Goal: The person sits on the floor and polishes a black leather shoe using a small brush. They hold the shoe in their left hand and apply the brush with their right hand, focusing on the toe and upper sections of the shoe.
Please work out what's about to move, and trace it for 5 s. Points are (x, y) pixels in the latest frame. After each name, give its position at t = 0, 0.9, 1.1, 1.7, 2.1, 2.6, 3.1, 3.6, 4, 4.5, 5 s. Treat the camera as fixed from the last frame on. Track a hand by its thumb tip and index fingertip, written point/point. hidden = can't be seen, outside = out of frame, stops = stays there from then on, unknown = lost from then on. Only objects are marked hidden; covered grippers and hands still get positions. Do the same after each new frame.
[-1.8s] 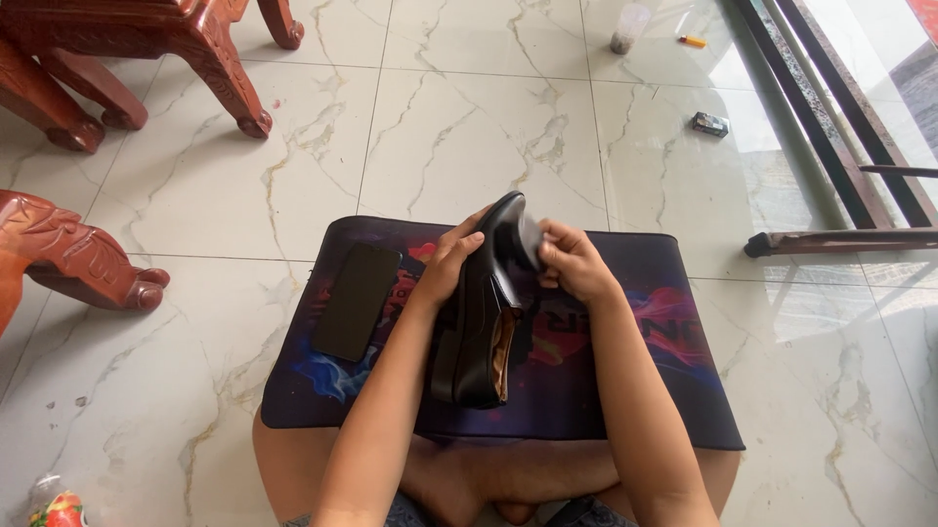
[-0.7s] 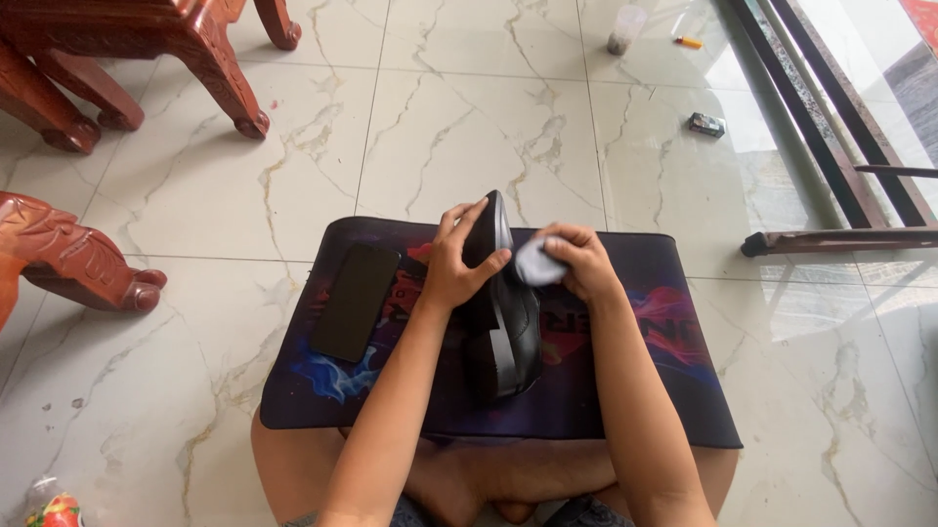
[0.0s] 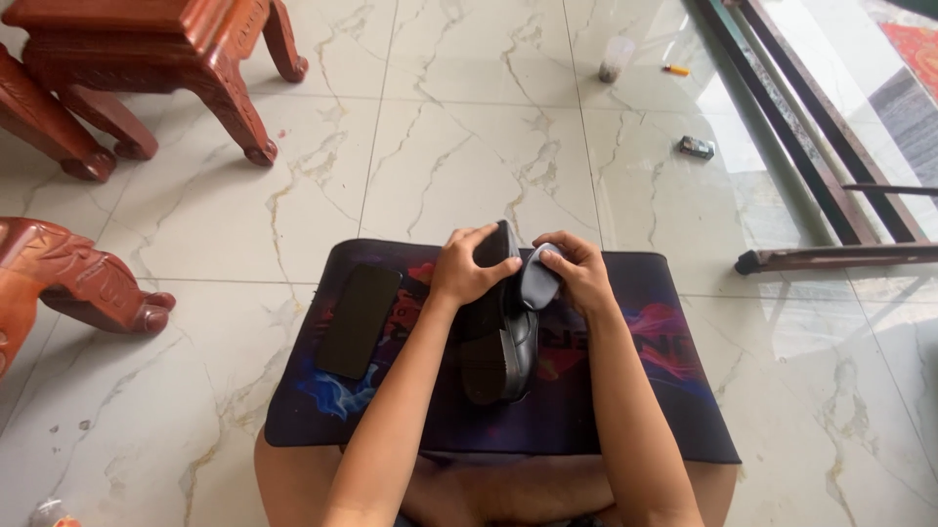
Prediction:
small oval grey-backed shoe brush: (539, 278) (534, 259) (533, 255) (534, 247) (539, 233) (543, 237) (538, 241) (543, 235) (552, 228) stops
left hand: (518, 265)/(495, 227) (506, 257)/(508, 220) (505, 256)/(508, 221) (504, 257)/(507, 222) (499, 254)/(506, 217) (508, 259)/(513, 218) (512, 262)/(517, 220) (512, 261)/(521, 220) (513, 264)/(523, 223) (504, 270)/(528, 228) (497, 265)/(529, 222)
right hand: (543, 253)/(540, 244) (543, 233)/(544, 234) (545, 225)/(544, 235) (545, 225)/(542, 249) (563, 213)/(552, 232) (565, 213)/(548, 233) (559, 213)/(551, 235) (566, 212)/(549, 232) (575, 208)/(558, 223) (573, 207)/(553, 222) (576, 211)/(563, 222)

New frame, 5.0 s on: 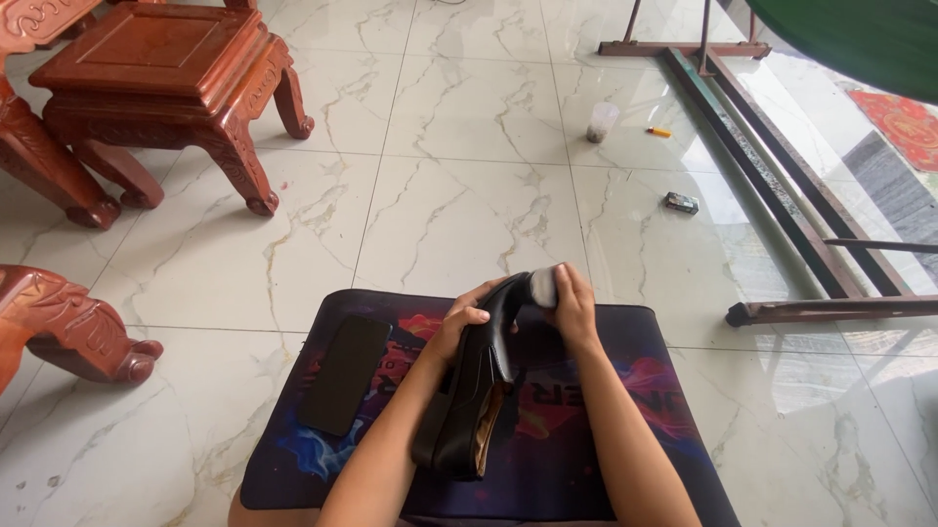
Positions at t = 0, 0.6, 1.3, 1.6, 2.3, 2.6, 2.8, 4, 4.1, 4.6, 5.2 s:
black leather shoe: (473, 378) (475, 374) (472, 374) (473, 377) (474, 375) (478, 381) (478, 380) (493, 362) (491, 363) (492, 369) (491, 375)
small oval grey-backed shoe brush: (541, 288) (543, 283) (543, 283) (542, 285) (542, 285) (543, 287) (532, 302) (516, 306) (520, 301) (525, 302) (539, 292)
left hand: (485, 319)/(517, 277) (485, 318)/(516, 275) (482, 314)/(513, 273) (481, 320)/(515, 277) (482, 310)/(514, 274) (494, 313)/(519, 278) (488, 311)/(514, 279) (482, 306)/(493, 263) (480, 305)/(493, 260) (485, 310)/(501, 261) (491, 322)/(514, 277)
right hand: (563, 266)/(552, 276) (562, 268)/(550, 285) (563, 263)/(549, 283) (563, 266)/(553, 284) (567, 265)/(552, 287) (563, 270)/(550, 291) (550, 273)/(536, 287) (533, 287)/(521, 317) (543, 282)/(527, 301) (547, 274)/(541, 303) (565, 270)/(554, 288)

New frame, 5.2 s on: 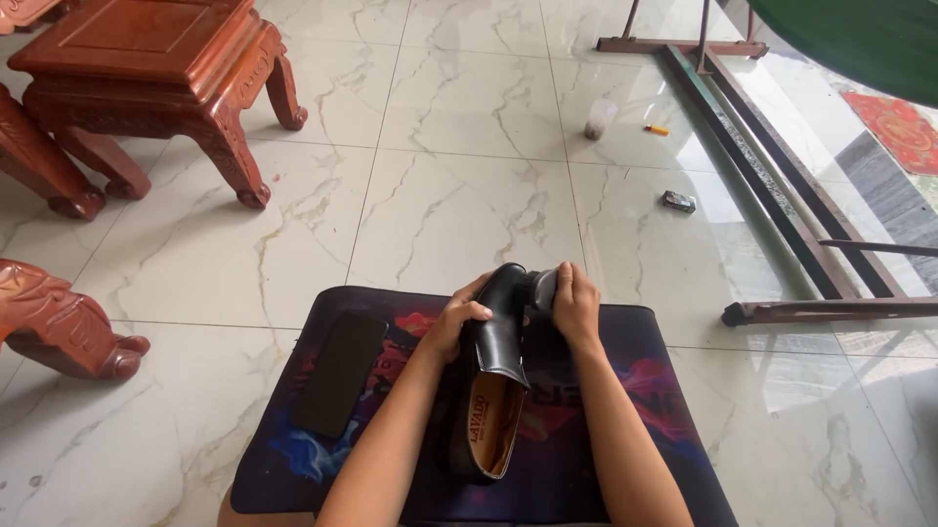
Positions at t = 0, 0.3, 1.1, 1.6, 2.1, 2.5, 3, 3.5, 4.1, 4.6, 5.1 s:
black leather shoe: (491, 373) (491, 381) (499, 379) (504, 383) (508, 385) (507, 386) (506, 369) stops
small oval grey-backed shoe brush: (539, 290) (541, 292) (534, 306) (552, 286) (547, 293) (540, 303) (531, 311) (532, 331) (529, 322) stops
left hand: (491, 319)/(515, 274) (494, 320)/(520, 281) (490, 290)/(509, 280) (512, 298)/(524, 276) (510, 301)/(519, 276) (506, 300)/(517, 279) (491, 287)/(499, 273) (487, 286)/(496, 274) (488, 286)/(497, 274) (492, 289)/(499, 277) (487, 290)/(490, 271)
right hand: (566, 268)/(553, 286) (567, 266)/(556, 285) (560, 269)/(547, 284) (575, 261)/(557, 281) (562, 263)/(546, 287) (557, 268)/(542, 290) (541, 279)/(529, 299) (523, 290)/(516, 314) (526, 285)/(518, 304) stops

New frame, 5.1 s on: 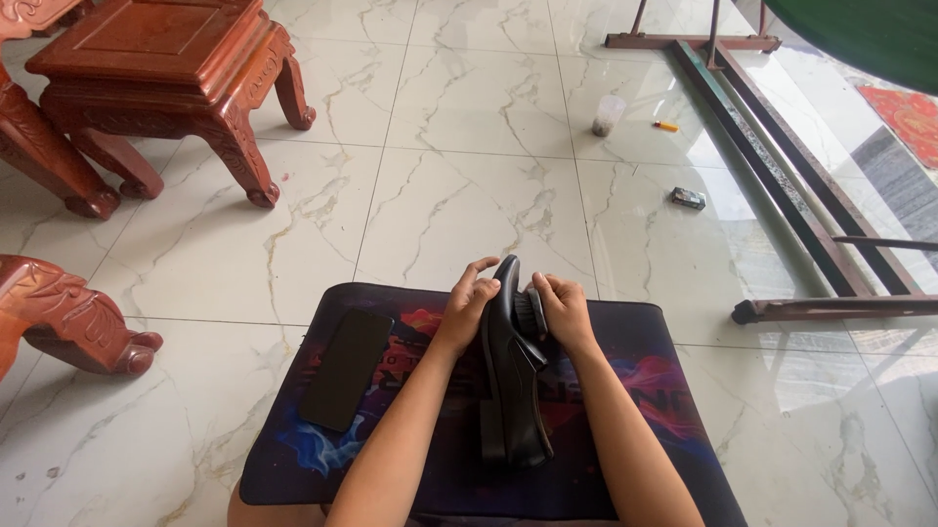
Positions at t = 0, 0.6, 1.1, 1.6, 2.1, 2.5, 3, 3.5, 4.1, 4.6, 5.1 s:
black leather shoe: (511, 363) (507, 354) (509, 352) (507, 355) (508, 362) (503, 357) (499, 359) (501, 342) (490, 337) (485, 330) (485, 327)
small oval grey-backed shoe brush: (532, 315) (519, 309) (522, 302) (530, 288) (542, 275) (546, 276) (540, 282) (527, 287) (525, 291) (523, 302) (519, 305)
left hand: (494, 282)/(497, 263) (482, 273)/(485, 261) (485, 273)/(487, 262) (509, 306)/(508, 260) (514, 317)/(513, 265) (501, 301)/(512, 270) (514, 311)/(515, 294) (496, 288)/(492, 270) (487, 279)/(483, 269) (474, 273)/(470, 262) (471, 269)/(466, 258)
right hand: (536, 275)/(528, 301) (532, 292)/(526, 300) (535, 293)/(531, 299) (545, 277)/(541, 291) (560, 272)/(556, 261) (563, 273)/(546, 253) (558, 278)/(547, 267) (540, 283)/(541, 275) (541, 288)/(542, 281) (538, 304)/(536, 283) (533, 302)/(532, 287)

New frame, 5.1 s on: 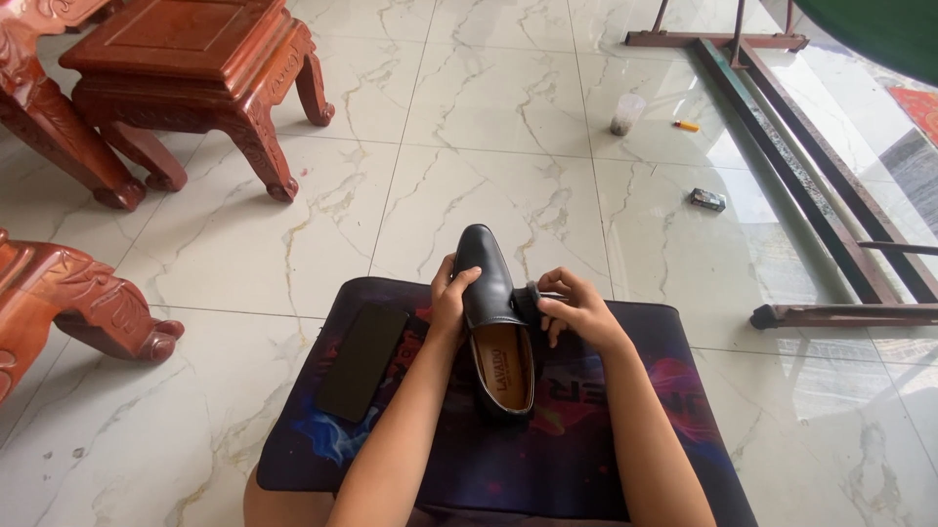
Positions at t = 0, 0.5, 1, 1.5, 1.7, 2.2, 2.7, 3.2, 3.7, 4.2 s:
black leather shoe: (494, 325) (495, 325) (507, 349) (511, 366) (512, 373) (517, 385) (516, 389) (517, 388) (512, 353) (527, 361)
small oval grey-backed shoe brush: (528, 303) (528, 299) (535, 287) (541, 280) (550, 282) (550, 286) (550, 289) (550, 290) (551, 281) (553, 272)
left hand: (481, 267)/(475, 256) (483, 269)/(478, 256) (502, 294)/(496, 277) (524, 297)/(513, 286) (529, 298)/(516, 290) (543, 318)/(527, 312) (543, 323)/(527, 315) (543, 322)/(528, 314) (507, 282)/(493, 275) (522, 286)/(529, 253)
right hand: (542, 301)/(541, 286) (545, 294)/(544, 281) (550, 283)/(551, 271) (558, 284)/(556, 264) (566, 283)/(556, 261) (566, 285)/(549, 267) (567, 288)/(548, 266) (559, 294)/(550, 268) (572, 275)/(562, 266) (566, 270)/(569, 260)

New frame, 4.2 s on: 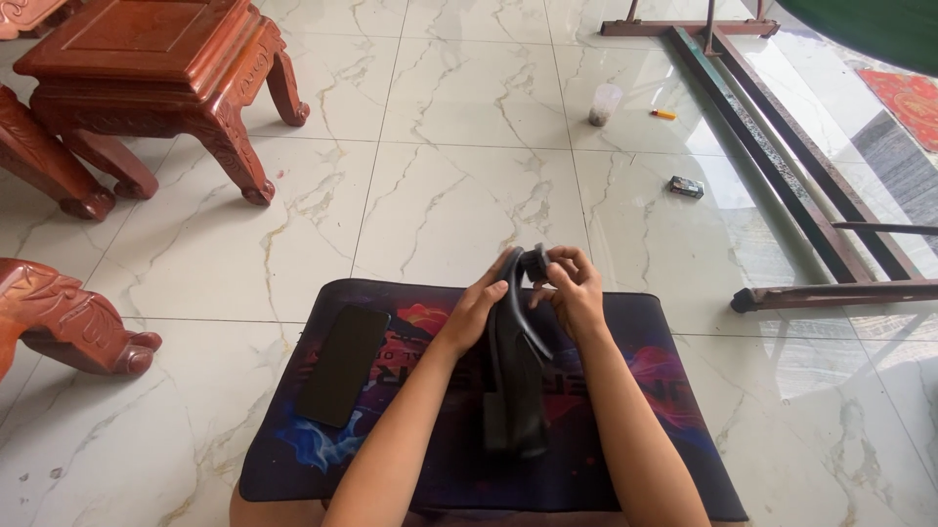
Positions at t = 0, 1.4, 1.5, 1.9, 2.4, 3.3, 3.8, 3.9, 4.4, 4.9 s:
black leather shoe: (513, 356) (494, 372) (494, 373) (493, 367) (496, 362) (491, 341) (489, 341) (487, 344) (485, 338) (481, 332)
small oval grey-backed shoe brush: (536, 265) (533, 291) (533, 277) (530, 303) (535, 280) (521, 316) (523, 311) (530, 347) (531, 351) (526, 338)
left hand: (505, 281)/(511, 246) (504, 281)/(511, 263) (503, 279)/(511, 262) (502, 285)/(501, 261) (504, 280)/(491, 266) (502, 278)/(471, 254) (502, 276)/(471, 254) (502, 278)/(472, 255) (496, 273)/(464, 253) (490, 270)/(459, 250)
right hand: (550, 262)/(552, 253) (538, 285)/(531, 258) (545, 270)/(538, 251) (542, 299)/(526, 258) (549, 279)/(542, 247) (535, 311)/(521, 269) (538, 308)/(523, 267) (538, 344)/(514, 300) (541, 348)/(512, 308) (537, 336)/(515, 296)

